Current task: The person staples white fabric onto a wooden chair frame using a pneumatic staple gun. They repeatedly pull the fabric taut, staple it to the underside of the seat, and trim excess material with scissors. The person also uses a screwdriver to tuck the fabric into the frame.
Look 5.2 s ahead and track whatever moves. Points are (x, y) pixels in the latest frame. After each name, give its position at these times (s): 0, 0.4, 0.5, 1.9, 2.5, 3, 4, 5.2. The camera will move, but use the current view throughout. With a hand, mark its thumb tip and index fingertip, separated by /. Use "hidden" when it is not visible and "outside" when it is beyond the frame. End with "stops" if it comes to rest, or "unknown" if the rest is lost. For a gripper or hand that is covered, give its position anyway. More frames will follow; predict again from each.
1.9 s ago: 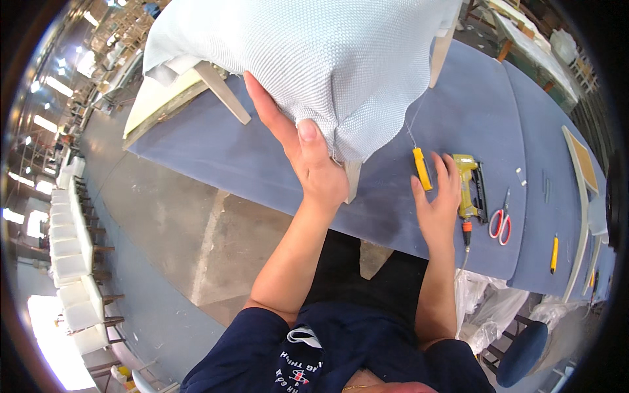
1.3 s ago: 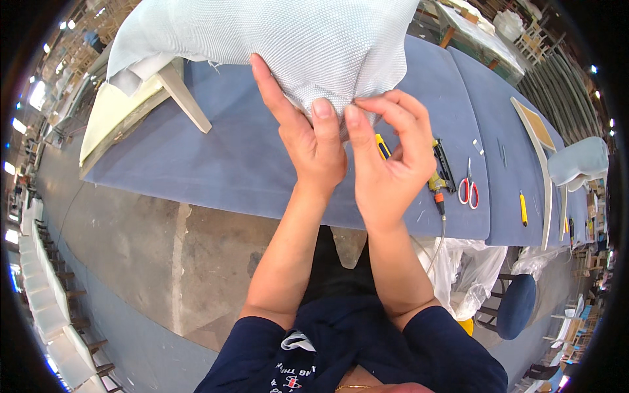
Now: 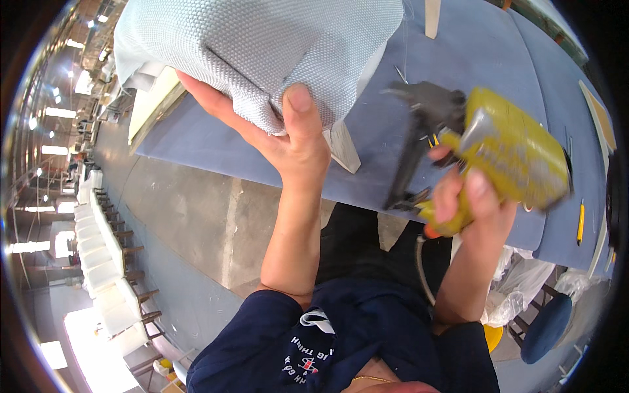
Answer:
wooden chair with white fabric seat: (270, 54) (263, 53) (262, 52) (264, 41) (290, 20) outside outside outside
yellow pneumatic staple gun: (482, 152) (429, 164) (431, 171) (531, 187) (550, 196) (552, 208) stops
red and white scissors: (523, 186) (523, 186) (523, 186) (523, 186) (523, 186) (523, 186) (523, 186) (426, 198)
left hand: (303, 89)/(184, 73) (327, 94)/(178, 75) (326, 97)/(180, 76) (315, 89)/(187, 79) (376, 58)/(226, 57) (411, 197)/(424, 174) (242, 91)/(225, 83) (445, 218)/(441, 198)
right hand: (473, 172)/(459, 138) (392, 192)/(393, 162) (398, 192)/(399, 164) (522, 195)/(527, 182) (540, 201)/(553, 187) (523, 183)/(531, 170) (523, 150)/(531, 124) (532, 106)/(566, 99)

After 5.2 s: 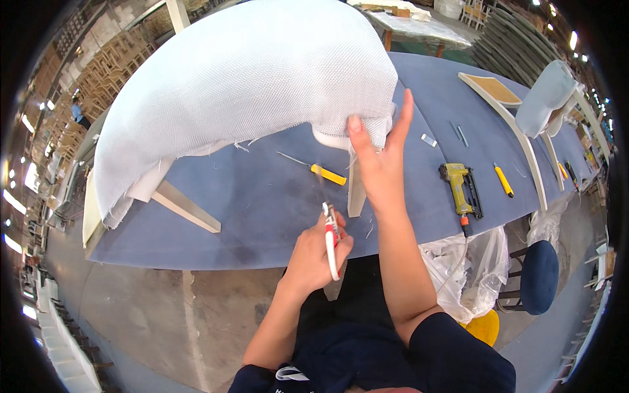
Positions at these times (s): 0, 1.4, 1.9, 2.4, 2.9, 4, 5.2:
wooden chair with white fabric seat: (246, 88) (259, 99) (263, 99) (261, 95) (267, 61) (258, 73) (309, 69)
red and white scissors: (330, 234) (343, 195) (341, 197) (327, 209) (274, 205) stops
left hand: (349, 240)/(339, 228) (349, 206)/(336, 186) (350, 208)/(338, 205) (340, 222)/(323, 207) (327, 138)/(340, 102) (359, 71)/(406, 32) (382, 76)/(416, 28)
right hand: (353, 124)/(401, 98) (351, 132)/(376, 103) (347, 135)/(376, 104) (353, 129)/(382, 101) (369, 126)/(355, 108) (353, 91)/(350, 73) (363, 98)/(342, 75)

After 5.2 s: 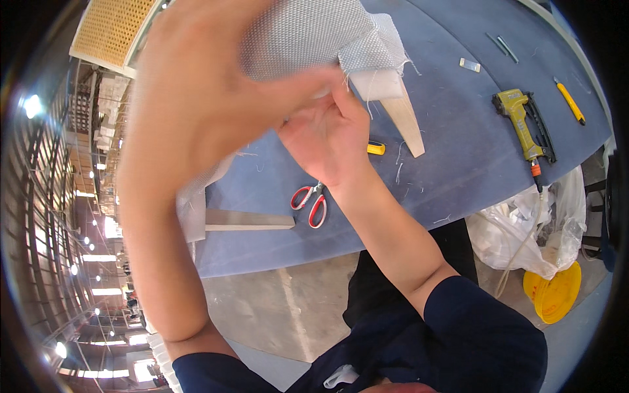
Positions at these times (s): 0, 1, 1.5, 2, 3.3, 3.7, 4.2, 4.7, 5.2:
wooden chair with white fabric seat: (270, 59) (250, 73) (243, 89) (205, 98) (210, 111) (212, 97) (205, 92) (205, 91) (213, 122)
yellow pneumatic staple gun: (523, 123) (523, 123) (523, 123) (523, 123) (408, 209) (392, 162) (373, 155) (444, 145) (496, 112)
left hand: (315, 46)/outside (364, 14)/outside (305, 52)/outside (284, 30)/outside (316, 37)/outside (316, 35)/outside (300, 27)/outside (312, 26)/outside (397, 121)/(392, 82)
right hand: (335, 68)/(299, 52) (346, 68)/(324, 40) (331, 67)/(309, 48) (445, 136)/(437, 125) (385, 144)/(390, 113) (374, 119)/(378, 97) (348, 129)/(356, 91) (394, 119)/(417, 83) (491, 90)/(474, 110)

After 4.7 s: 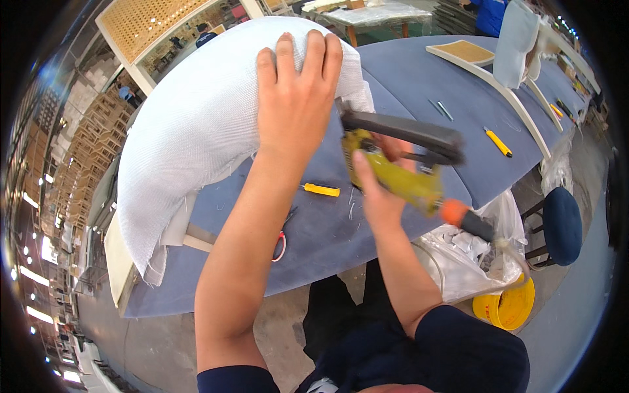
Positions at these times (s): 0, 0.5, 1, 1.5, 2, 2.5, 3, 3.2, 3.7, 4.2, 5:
wooden chair with white fabric seat: (221, 108) (219, 136) (219, 136) (219, 136) (219, 136) (226, 109) (184, 91) (167, 64) (196, 61) (198, 67) (237, 106)
yellow pneumatic staple gun: (398, 159) (432, 158) (419, 140) stops
red and white scissors: (282, 239) (282, 239) (282, 239) (280, 246) (413, 231) (421, 198) (427, 164) (429, 151) stops
left hand: (316, 81)/(329, 39) (358, 160)/(359, 130) (317, 294)/(314, 286) (294, 256)/(275, 252) (372, 279)/(359, 249) (255, 266)/(242, 263) (160, 220)/(149, 213) (132, 163)/(126, 163) (129, 163)/(123, 162) (127, 203)/(122, 190) (114, 187)/(108, 189)
right hand: (360, 153)/(377, 130) (428, 144)/(413, 162) (403, 172)/(404, 163) (396, 263)/(392, 254) (416, 225)/(416, 219) (403, 146)/(407, 136) (377, 113)/(354, 130) (332, 193)/(329, 175) (401, 198)/(408, 187) (331, 84)/(325, 77) (357, 44)/(332, 61)

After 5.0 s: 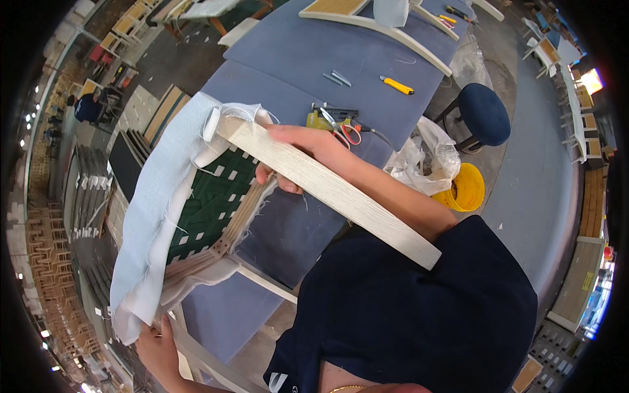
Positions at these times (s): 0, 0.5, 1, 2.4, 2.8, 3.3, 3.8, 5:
red and white scissors: (343, 130) (337, 131) (331, 137) (329, 149) stops
yellow-handled screwdriver: (272, 210) (272, 210) (272, 210) (303, 208) (309, 164) (327, 185) (302, 217) (350, 223)
left hand: (159, 321)/(153, 325) (193, 310)/(191, 311) (151, 359)/(161, 355) (174, 213)/(151, 168) (155, 219)/(146, 193) (319, 342)/(318, 335) (311, 336)/(310, 333) (235, 318)/(225, 325)
right hand: (276, 139)/(257, 149) (345, 150)/(347, 130) (340, 161)/(342, 140) (307, 219)/(300, 215) (301, 183)/(295, 163) (311, 195)/(313, 196) (285, 232)/(287, 229) (338, 229)/(341, 223)

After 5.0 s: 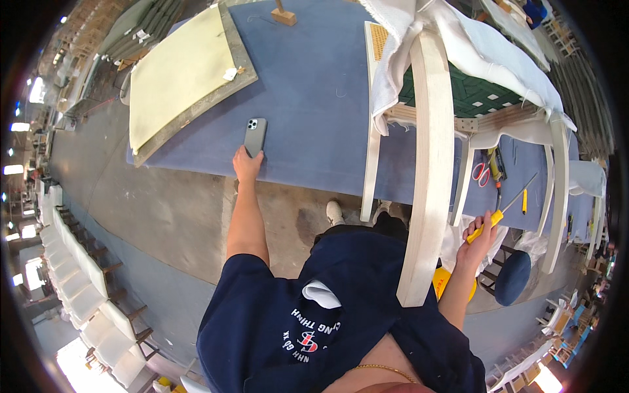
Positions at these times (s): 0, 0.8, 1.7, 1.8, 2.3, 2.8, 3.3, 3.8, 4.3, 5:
wooden chair with white fabric seat: (467, 93) (467, 93) (461, 82) (460, 83) (466, 83) (465, 87) (464, 86) (464, 88) (467, 89) (471, 90)
yellow-handled screwdriver: (493, 219) (499, 183) (504, 143) (506, 145) (515, 154) (490, 130) (484, 120) (484, 114) (483, 111) (479, 110)
left hand: (258, 152)/(240, 146) (244, 131)/(238, 130) (527, 90)/(528, 59) stops
right hand: (488, 213)/(487, 213) (495, 183)/(490, 177) (504, 150)/(508, 143) (504, 151)/(510, 144) (512, 159)/(520, 152) (487, 136)/(497, 130) (480, 119)/(487, 114) (481, 114)/(488, 108) (482, 113)/(486, 106) (486, 115)/(477, 109)

